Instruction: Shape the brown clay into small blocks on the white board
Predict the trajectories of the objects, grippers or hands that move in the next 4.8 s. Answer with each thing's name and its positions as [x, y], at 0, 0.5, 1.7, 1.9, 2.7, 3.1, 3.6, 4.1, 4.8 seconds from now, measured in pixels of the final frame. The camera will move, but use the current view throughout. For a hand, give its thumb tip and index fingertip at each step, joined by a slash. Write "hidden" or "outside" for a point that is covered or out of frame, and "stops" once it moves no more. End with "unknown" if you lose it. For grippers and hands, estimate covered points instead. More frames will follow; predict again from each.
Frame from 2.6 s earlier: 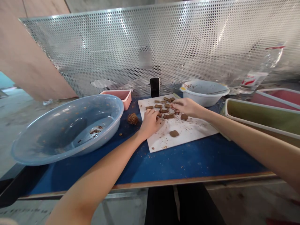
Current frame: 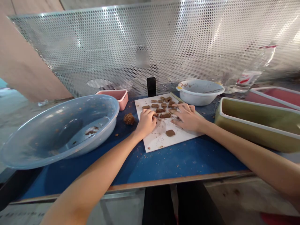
brown clay piece: [170, 133] [170, 133] [170, 133] [170, 133] [169, 133] [169, 133] [168, 126] [169, 124] [167, 122]
left hand: [153, 117]/[157, 117] [153, 117]/[157, 117] [152, 117]/[157, 117] [153, 117]/[157, 117] [152, 117]/[157, 117] [152, 118]/[157, 117] [159, 117]/[161, 119] [168, 123]/[167, 124] [166, 121]/[166, 122]
right hand: [172, 120]/[168, 112] [171, 122]/[168, 115] [172, 121]/[169, 114] [172, 120]/[169, 114] [171, 136]/[168, 132] [170, 134]/[168, 132] [168, 122]/[169, 126] [169, 120]/[171, 125] [169, 121]/[169, 123]

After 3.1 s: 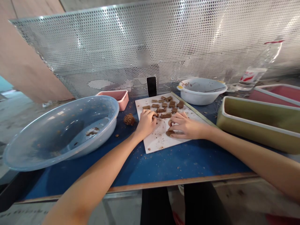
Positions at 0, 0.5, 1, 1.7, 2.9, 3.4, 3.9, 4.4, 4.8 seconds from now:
brown clay piece: [170, 133] [169, 126] [170, 125] [167, 123] stops
left hand: [153, 118]/[158, 118] [159, 117]/[162, 119] [169, 123]/[168, 124] [166, 122]/[166, 122] [168, 122]/[166, 123] [168, 123]/[169, 122] stops
right hand: [171, 134]/[169, 133] [169, 123]/[170, 126] [170, 120]/[171, 125] [169, 121]/[170, 123] [170, 121]/[170, 121] [170, 123]/[171, 123] [170, 123]/[172, 124] stops

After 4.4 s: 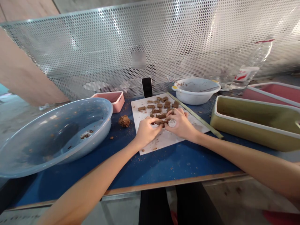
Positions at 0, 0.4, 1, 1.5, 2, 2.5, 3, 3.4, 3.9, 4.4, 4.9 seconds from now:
brown clay piece: [163, 123] [163, 123] [163, 123] [160, 127] [160, 126] [160, 125] [159, 134] stops
left hand: [162, 125]/[164, 123] [162, 125]/[164, 122] [161, 124]/[163, 122] [162, 127]/[161, 122] [163, 126]/[157, 118] [161, 121]/[158, 116] [148, 116]/[152, 116] [160, 138]/[165, 124] [159, 138]/[165, 123] stops
right hand: [164, 124]/[166, 125] [163, 125]/[166, 125] [165, 124]/[166, 125] [162, 127]/[163, 128] [159, 128]/[159, 123] [160, 128]/[159, 124] [164, 140]/[160, 138] [164, 140]/[159, 140] [163, 137]/[163, 140] [164, 138]/[162, 138] [163, 138]/[160, 137]

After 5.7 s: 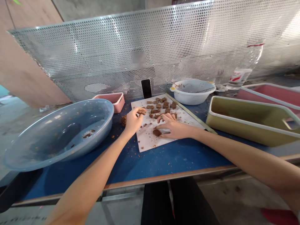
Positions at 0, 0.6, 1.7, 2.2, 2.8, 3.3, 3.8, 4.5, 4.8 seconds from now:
brown clay piece: [157, 133] [157, 133] [158, 134] [159, 122] [158, 128] stops
left hand: [139, 116]/[145, 112] [138, 115]/[143, 112] [134, 112]/[139, 109] [159, 120]/[159, 120] [157, 129]/[158, 119] [158, 132]/[157, 127] [159, 131]/[158, 128] stops
right hand: [159, 136]/[156, 131] [157, 136]/[157, 132] [159, 137]/[159, 131] [159, 123]/[157, 119] [159, 130]/[158, 127] stops

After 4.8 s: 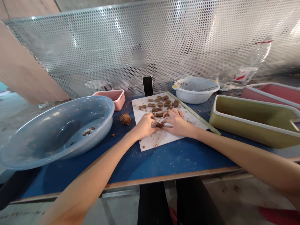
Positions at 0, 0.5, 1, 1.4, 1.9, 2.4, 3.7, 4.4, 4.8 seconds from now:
brown clay piece: [160, 126] [160, 126] [160, 126] [161, 127] [161, 127] [161, 127] [160, 126] [166, 122] [169, 120]
white board: [166, 121] [166, 121] [166, 121] [166, 121] [166, 121] [166, 121] [166, 121] [164, 119] [161, 118]
left hand: [160, 129]/[160, 127] [160, 128]/[160, 127] [151, 113]/[153, 112] [148, 114]/[151, 115] [148, 114]/[151, 115] [149, 115]/[152, 116] [150, 116]/[153, 116] [173, 143]/[168, 133] [163, 141]/[170, 137]
right hand: [161, 127]/[161, 126] [161, 127]/[162, 127] [165, 128]/[160, 127] [167, 130]/[161, 131] [168, 131]/[165, 133] [165, 131]/[159, 131] [161, 128]/[162, 126] [167, 113]/[167, 115] [172, 118]/[172, 120]

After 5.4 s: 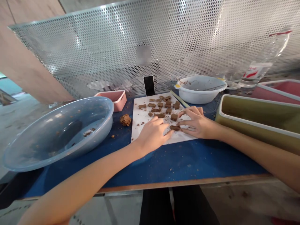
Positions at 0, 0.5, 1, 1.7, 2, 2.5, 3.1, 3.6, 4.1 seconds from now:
left hand: [173, 131]/[168, 130] [175, 129]/[173, 128] [165, 121]/[172, 118] [164, 127]/[170, 125] [167, 128]/[171, 128] [166, 128]/[170, 127] [168, 129]/[173, 128] [163, 127]/[171, 128] [164, 128]/[169, 134]
right hand: [180, 128]/[178, 126] [182, 132]/[180, 134] [181, 133]/[175, 132] [181, 134]/[172, 132] [183, 127]/[178, 127] [182, 129]/[174, 126] [182, 131]/[178, 130] [182, 126]/[177, 124] [181, 136]/[173, 132]

